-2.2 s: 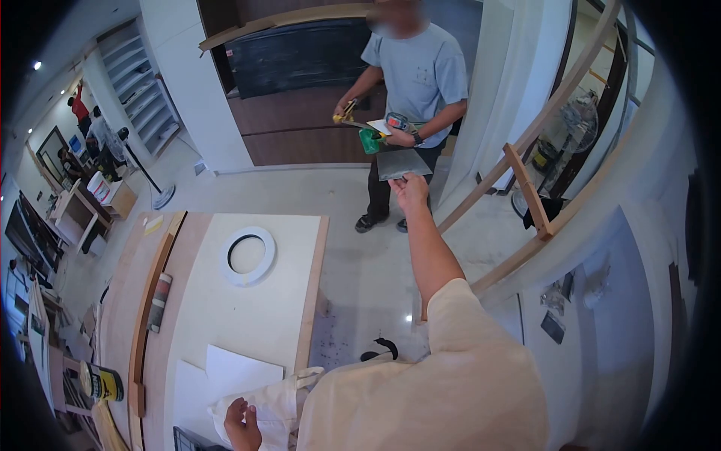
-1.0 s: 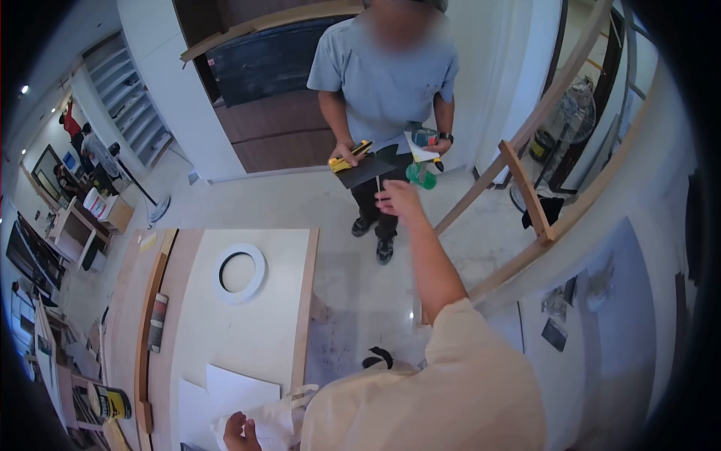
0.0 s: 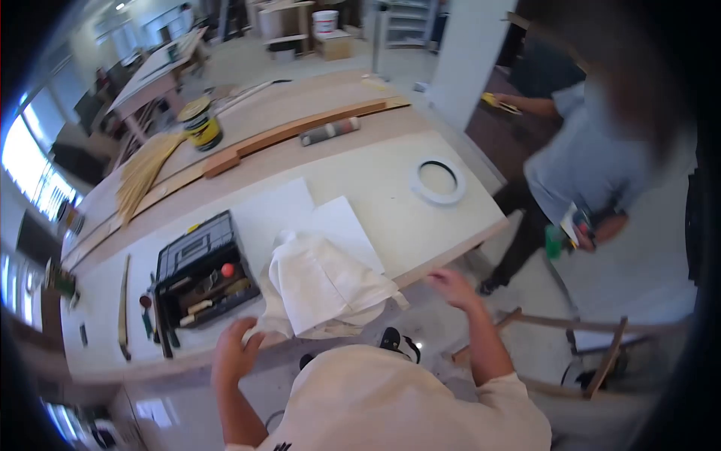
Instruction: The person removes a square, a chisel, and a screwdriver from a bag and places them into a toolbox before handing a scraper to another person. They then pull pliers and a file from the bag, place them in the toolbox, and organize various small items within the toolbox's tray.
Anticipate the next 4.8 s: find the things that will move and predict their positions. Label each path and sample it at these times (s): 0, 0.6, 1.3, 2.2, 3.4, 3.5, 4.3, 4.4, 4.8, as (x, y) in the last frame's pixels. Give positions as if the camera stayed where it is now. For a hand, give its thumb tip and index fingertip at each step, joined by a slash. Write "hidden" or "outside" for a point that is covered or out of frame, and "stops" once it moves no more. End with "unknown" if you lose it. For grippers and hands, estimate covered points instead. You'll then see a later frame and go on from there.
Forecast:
cream canvas tote bag: (324, 288) (324, 288) (313, 289) (250, 285) (270, 286) (268, 280) (280, 271) stops
left hand: (261, 335)/(253, 323) (203, 363)/(196, 351) (220, 370)/(213, 358) (143, 326)/(143, 324) (239, 268)/(239, 265) (235, 258)/(238, 256) (239, 242)/(244, 233) (252, 250)/(257, 243) (250, 240)/(252, 232)
right hand: (428, 280)/(429, 275) (427, 150)/(463, 129) (319, 260)/(335, 236) (228, 334)/(231, 330) (290, 273)/(286, 253) (264, 307)/(259, 290) (278, 247)/(279, 232) (276, 253)/(276, 239) (270, 250)/(266, 241)

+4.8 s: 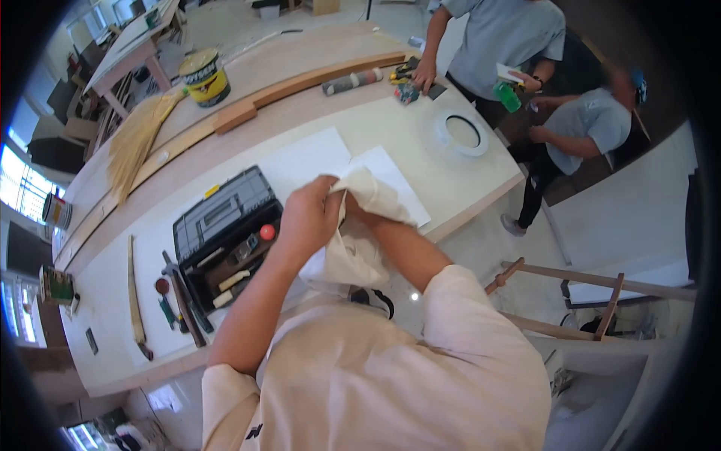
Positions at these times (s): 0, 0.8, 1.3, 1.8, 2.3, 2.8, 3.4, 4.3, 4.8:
cream canvas tote bag: (358, 225) (340, 217) (359, 227) (357, 226) (362, 224) (389, 226) (317, 236) (336, 220) (336, 220)
round dark metal hole saw: hidden hidden (277, 277) (201, 300) (192, 288) (170, 310) (174, 312) (202, 294) (217, 286)
chisel with cream-wrapped tip: (251, 281) (251, 281) (251, 281) (251, 281) (251, 281) (251, 281) (251, 281) (253, 252) (249, 281)
small yellow-handled tool with white wrapped head: hidden hidden hidden hidden hidden hidden hidden (293, 254) (313, 258)
left hand: (337, 192)/(336, 183) (375, 261)/(361, 215) (289, 293)/(264, 255) (213, 305)/(190, 287) (200, 290)/(186, 277) (173, 312)/(159, 298) (178, 320)/(163, 300) (211, 302)/(210, 281) (182, 315)/(178, 305)
right hand: (333, 204)/(326, 194) (360, 238)/(357, 219) (338, 224)/(333, 203) (322, 219)/(318, 201) (337, 218)/(334, 196) (429, 230)/(423, 232) (290, 235)/(289, 229) (259, 252)/(261, 249) (254, 272)/(256, 269)

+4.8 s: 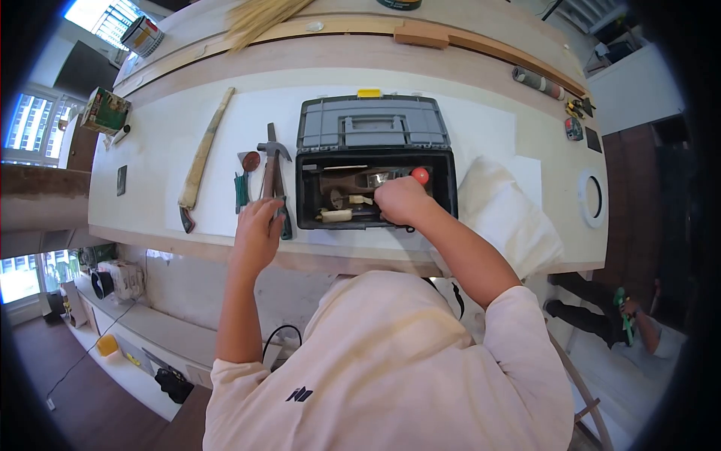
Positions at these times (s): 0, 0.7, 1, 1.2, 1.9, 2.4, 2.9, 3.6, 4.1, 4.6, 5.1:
cream canvas tote bag: (507, 216) (507, 216) (507, 216) (507, 216) (500, 230) (508, 235) (550, 243) (530, 251) (501, 252) (512, 247) (518, 256)
small yellow-handled tool with white wrapped head: (461, 237) (488, 264) (456, 196) (431, 187) (435, 177) stops
left hand: (281, 219)/(281, 205) (306, 206)/(309, 206) (338, 209)/(336, 202) (410, 218)/(406, 211) (437, 200)/(429, 198) (489, 259)/(487, 248) (545, 268)/(552, 238) (529, 266)/(533, 256) (505, 274)/(505, 272) (490, 253)/(487, 254) (512, 267)/(507, 269)
right hand: (389, 211)/(390, 208) (494, 254)/(499, 243) (453, 196)/(463, 184) (435, 188)/(439, 173) (555, 235)/(557, 234) (529, 269)/(544, 271) (582, 252)/(573, 240) (509, 265)/(502, 256) (495, 267)/(495, 252) (504, 209)/(508, 201) (511, 218)/(518, 213)

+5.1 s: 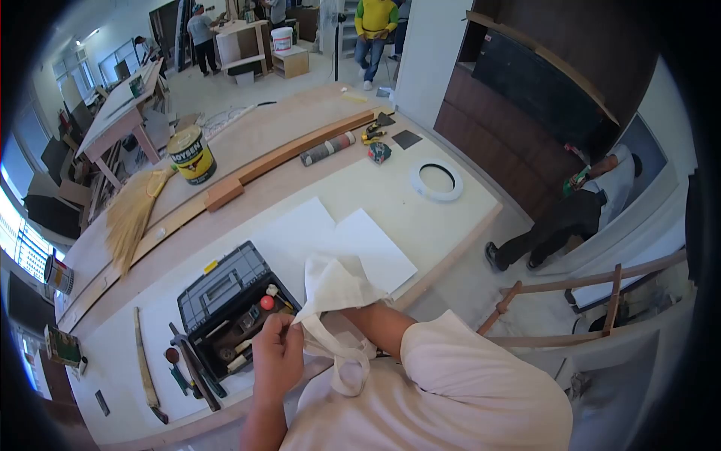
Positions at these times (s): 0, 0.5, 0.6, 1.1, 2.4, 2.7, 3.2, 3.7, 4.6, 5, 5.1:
cream canvas tote bag: (338, 304) (333, 301) (331, 305) (342, 291) (330, 262) (334, 267) (329, 245) (350, 249) (335, 255) stops
cream-handled pliers: hidden hidden hidden hidden hidden hidden (396, 253) (423, 226) (300, 331) (249, 340) (242, 354)
gray-handled pliers: hidden hidden hidden hidden hidden (366, 228) (383, 223) (423, 192) (272, 302) (255, 290) (268, 270)
green-handled screwdriver: hidden hidden hidden hidden hidden (382, 224) (400, 222) (442, 217) (300, 306) (270, 306) (283, 299)
thin dark file with yellow end: hidden hidden hidden hidden hidden hidden hidden hidden hidden (256, 291) (273, 283)
left hand: (295, 325)/(297, 328) (295, 333)/(296, 335) (293, 334)/(294, 334) (308, 314)/(309, 308) (283, 239)/(283, 230) (322, 231)/(322, 216) (380, 239)/(383, 208) (350, 258)/(357, 250) (295, 335)/(300, 317) (261, 358)/(263, 337) (251, 366)/(250, 343)
right hand: (314, 285)/(321, 277) (314, 285)/(319, 276) (315, 285)/(320, 276) (322, 272)/(324, 262) (357, 262)/(353, 250) (371, 248)/(373, 232) (391, 244)/(391, 228) (431, 207)/(435, 196) (277, 311)/(271, 297) (251, 297)/(254, 283) (266, 287)/(271, 272)

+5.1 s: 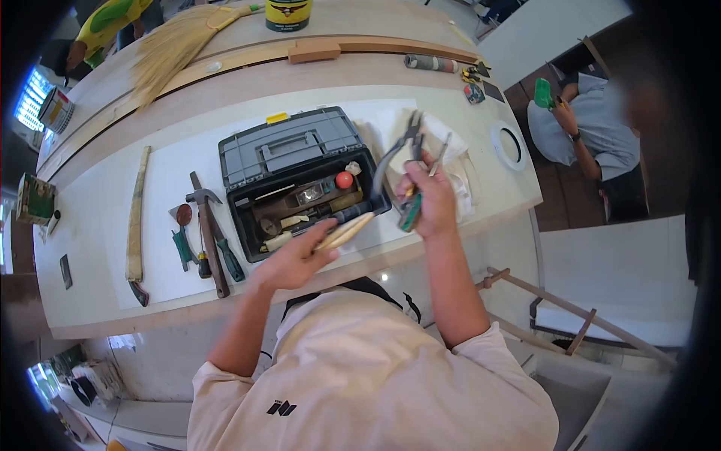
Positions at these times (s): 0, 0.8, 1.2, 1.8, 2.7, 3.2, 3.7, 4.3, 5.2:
cream canvas tote bag: (422, 158) (422, 158) (422, 158) (422, 158) (422, 158) (422, 158) (422, 158) (419, 162) (474, 175)
cream-handled pliers: (341, 235) (355, 199) (355, 199) (355, 199) (355, 199) (355, 199) (355, 199) (355, 199) hidden
gray-handled pliers: (402, 147) (377, 219) (288, 208) (304, 214) stops
green-handled screwdriver: (422, 186) (403, 236) (412, 220) (382, 242) (340, 222) (339, 222) (338, 222) (338, 222) hidden
thin dark file with yellow end: (416, 163) (409, 222) (414, 200) (383, 232) (228, 274) hidden hidden (203, 248) hidden
left hand: (336, 253)/(334, 223) (380, 236)/(383, 224) (305, 207)/(312, 196) (366, 221)/(370, 214) (239, 271)/(240, 267) (333, 225)/(327, 226) (207, 267)/(203, 245) (185, 255)/(180, 245) (495, 144)/(491, 138)
right hand: (410, 165)/(411, 151) (399, 226)/(391, 214) (410, 206)/(402, 201) (380, 226)/(367, 218) (336, 211)/(328, 207) (350, 211)/(352, 209) (336, 224)/(355, 208) (455, 190)/(458, 190) (526, 150)/(528, 147)

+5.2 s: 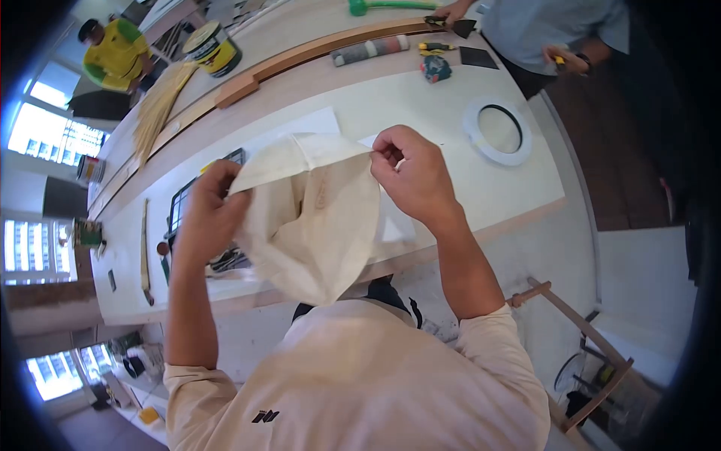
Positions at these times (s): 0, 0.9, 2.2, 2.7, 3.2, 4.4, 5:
cream canvas tote bag: (306, 214) (298, 258) (297, 232) (311, 235) (299, 248) (312, 232) (312, 232)
small metal drill bits: hidden hidden hidden hidden (351, 250) (312, 210) (224, 248)
left hand: (247, 189)/(249, 181) (207, 274)/(209, 273) (230, 259)/(231, 248) (249, 225)/(250, 219) (248, 218)/(245, 211) (303, 237)/(301, 226) (217, 260)/(223, 263)
right hand: (381, 156)/(382, 151) (290, 244)/(294, 246) (295, 190)/(290, 189) (298, 183)/(291, 182) (354, 268)/(349, 269) (319, 201)/(301, 199) (224, 246)/(226, 244)

